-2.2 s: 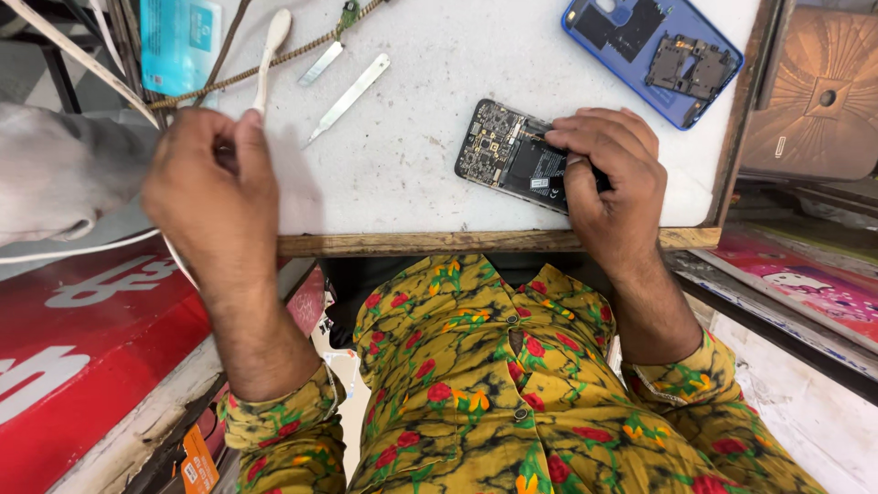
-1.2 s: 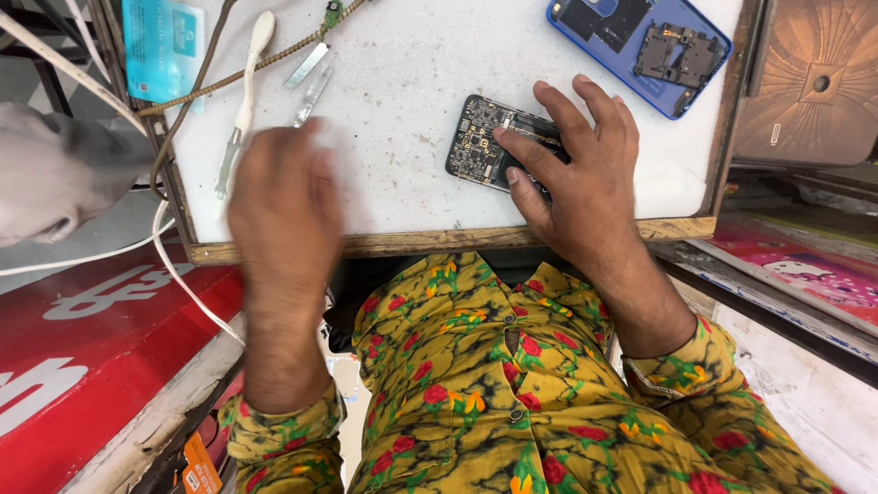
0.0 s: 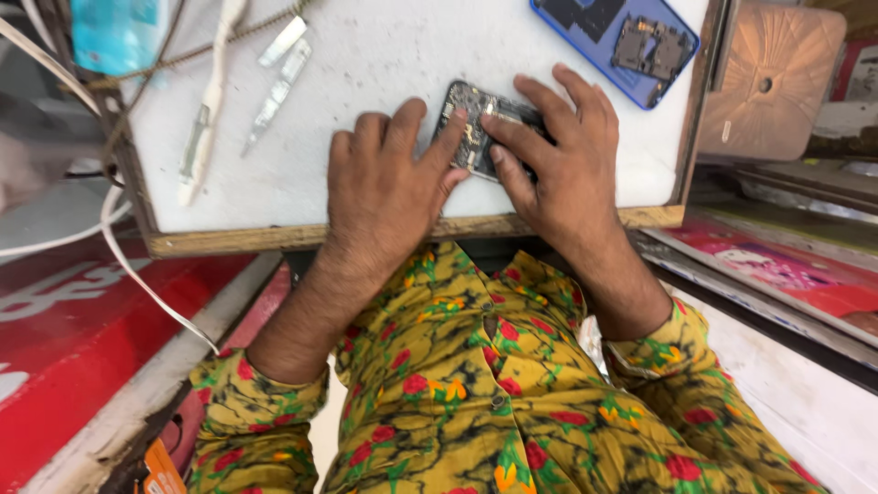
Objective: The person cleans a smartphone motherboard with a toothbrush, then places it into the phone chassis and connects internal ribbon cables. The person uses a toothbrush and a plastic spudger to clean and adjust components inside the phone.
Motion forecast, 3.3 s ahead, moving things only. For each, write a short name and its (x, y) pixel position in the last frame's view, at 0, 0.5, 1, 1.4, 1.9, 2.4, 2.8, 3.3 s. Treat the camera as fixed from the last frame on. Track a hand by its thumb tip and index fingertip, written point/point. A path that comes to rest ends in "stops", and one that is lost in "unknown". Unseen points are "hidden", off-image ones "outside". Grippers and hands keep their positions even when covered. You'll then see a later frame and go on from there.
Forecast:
white toothbrush: (211, 96) (211, 96) (211, 96) (211, 96) (211, 96) (211, 96) (211, 96) (238, 68)
left hand: (467, 187)/(464, 124) (398, 131)/(375, 78) (321, 18)/(312, 7) (388, 58)/(384, 12) (279, 135)/(261, 121) (284, 82)/(266, 77) outside (249, 107)/(225, 73)
right hand: (502, 164)/(494, 131) (488, 175)/(487, 128) (486, 184)/(489, 123) stops

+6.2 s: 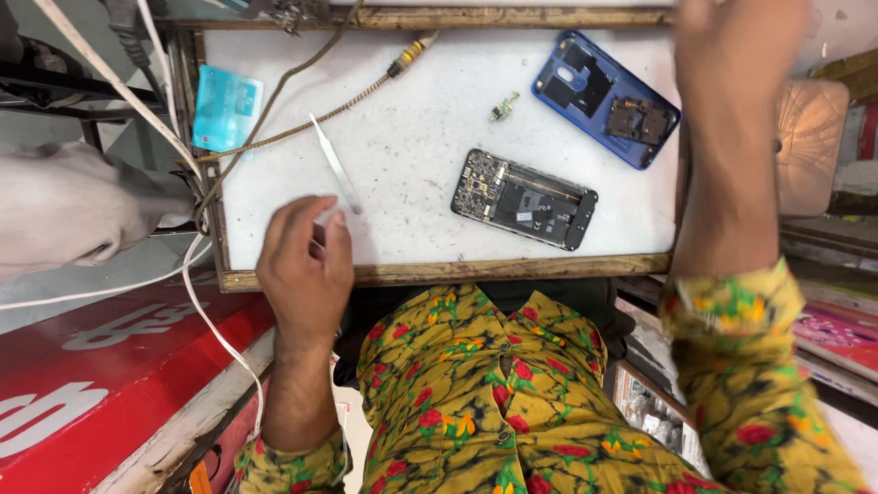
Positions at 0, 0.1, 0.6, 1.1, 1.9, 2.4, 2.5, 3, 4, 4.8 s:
white toothbrush: hidden (770, 26) (504, 253) (448, 265) (451, 264) (449, 263) (439, 251) (455, 204) (463, 198) (468, 226)
left hand: (337, 215)/(332, 198) (353, 230)/(348, 210) (468, 296)/(489, 248) (433, 310)/(444, 254) (441, 312)/(452, 252) (437, 308)/(448, 253) (437, 307)/(447, 251) (440, 275)/(452, 216) (451, 273)/(464, 210) (456, 271)/(469, 209)
right hand: (718, 11)/(729, 0) (748, 55)/(761, 37) (550, 242)/(551, 206) (496, 237)/(494, 183) (497, 236)/(498, 187) (497, 237)/(499, 185) (497, 237)/(499, 186) (497, 236)/(499, 186) (496, 235)/(499, 188) (497, 232)/(505, 191)

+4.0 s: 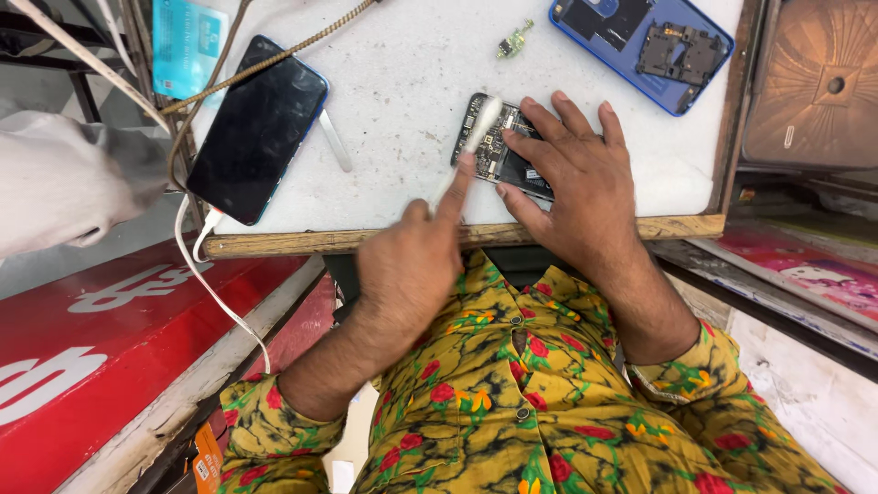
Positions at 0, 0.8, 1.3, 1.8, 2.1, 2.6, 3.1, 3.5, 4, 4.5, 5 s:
white toothbrush: (468, 148) (473, 180) (473, 179) (462, 158) (467, 157) (475, 191) (457, 213) (469, 193) (462, 211) (472, 187) (441, 201)
left hand: (454, 232)/(469, 162) (460, 231)/(475, 160) (460, 235)/(472, 168) (461, 237)/(471, 169) (458, 238)/(471, 171) (465, 239)/(477, 173) (452, 264)/(466, 201) (459, 257)/(470, 189) (459, 258)/(475, 190) (460, 255)/(475, 190) (437, 266)/(444, 205)

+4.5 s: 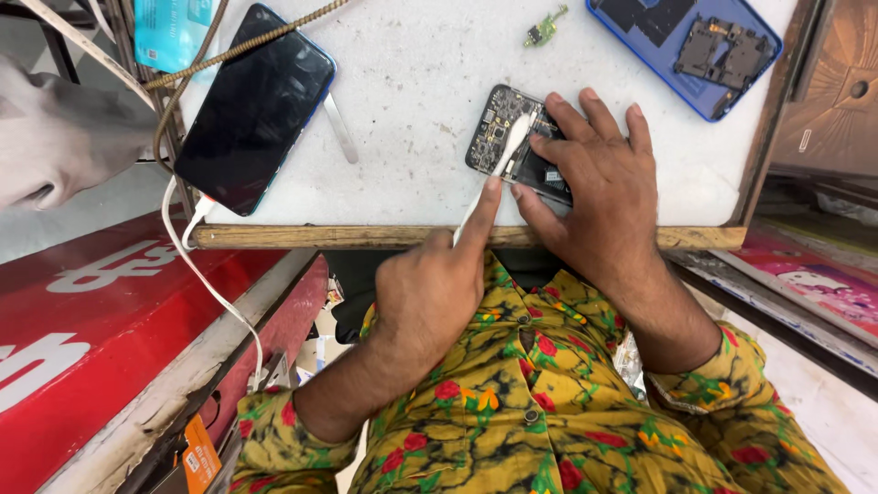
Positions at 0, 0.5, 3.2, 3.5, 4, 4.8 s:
white toothbrush: (486, 188) (453, 201) (455, 198) (452, 197) (464, 204) (472, 215)
left hand: (470, 257)/(489, 192) (446, 268)/(457, 207) (446, 262)/(450, 203) (451, 264)/(449, 206) stops
right hand: (523, 191)/(540, 147) (521, 189)/(537, 146) outside (552, 219)/(556, 154) (549, 208)/(555, 154) (548, 208)/(553, 154)

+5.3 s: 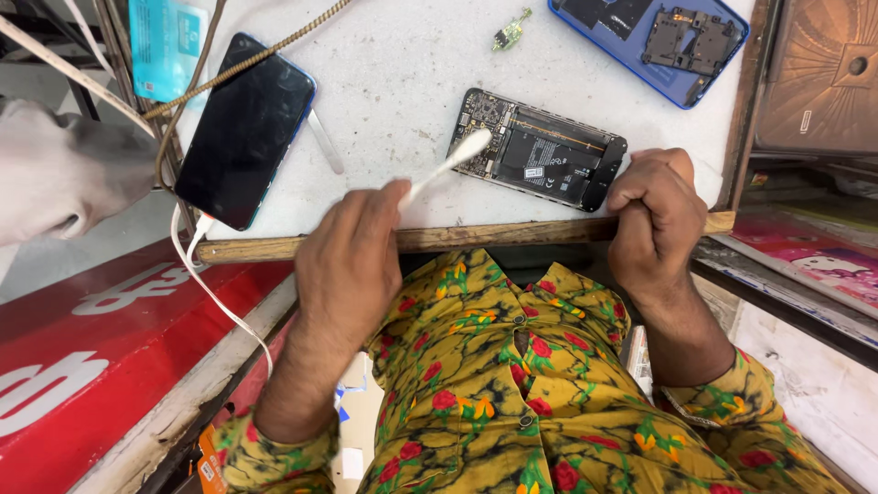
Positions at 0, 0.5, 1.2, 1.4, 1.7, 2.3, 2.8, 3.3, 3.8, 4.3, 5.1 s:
white toothbrush: (412, 193) (439, 106) (428, 92) (425, 92) (437, 107) (437, 109) (441, 107) (436, 87) (487, 170) (471, 205) (464, 218)
left hand: (387, 221)/(400, 182) (375, 114)/(436, 95) (377, 97)/(424, 83) (381, 98)/(425, 85) (387, 104)/(432, 94) (387, 105)/(423, 97) (403, 97)/(445, 91) (383, 105)/(420, 83) (474, 225)/(484, 168) (459, 242)/(482, 179) (453, 257)/(478, 193)
right hand: (638, 194)/(619, 200) (579, 185)/(566, 164) (582, 188)/(570, 167) (581, 189)/(568, 168) (583, 188)/(568, 167) (584, 189)/(569, 167) (582, 188)/(568, 167) (581, 188)/(568, 169) (542, 202)/(556, 153) stops

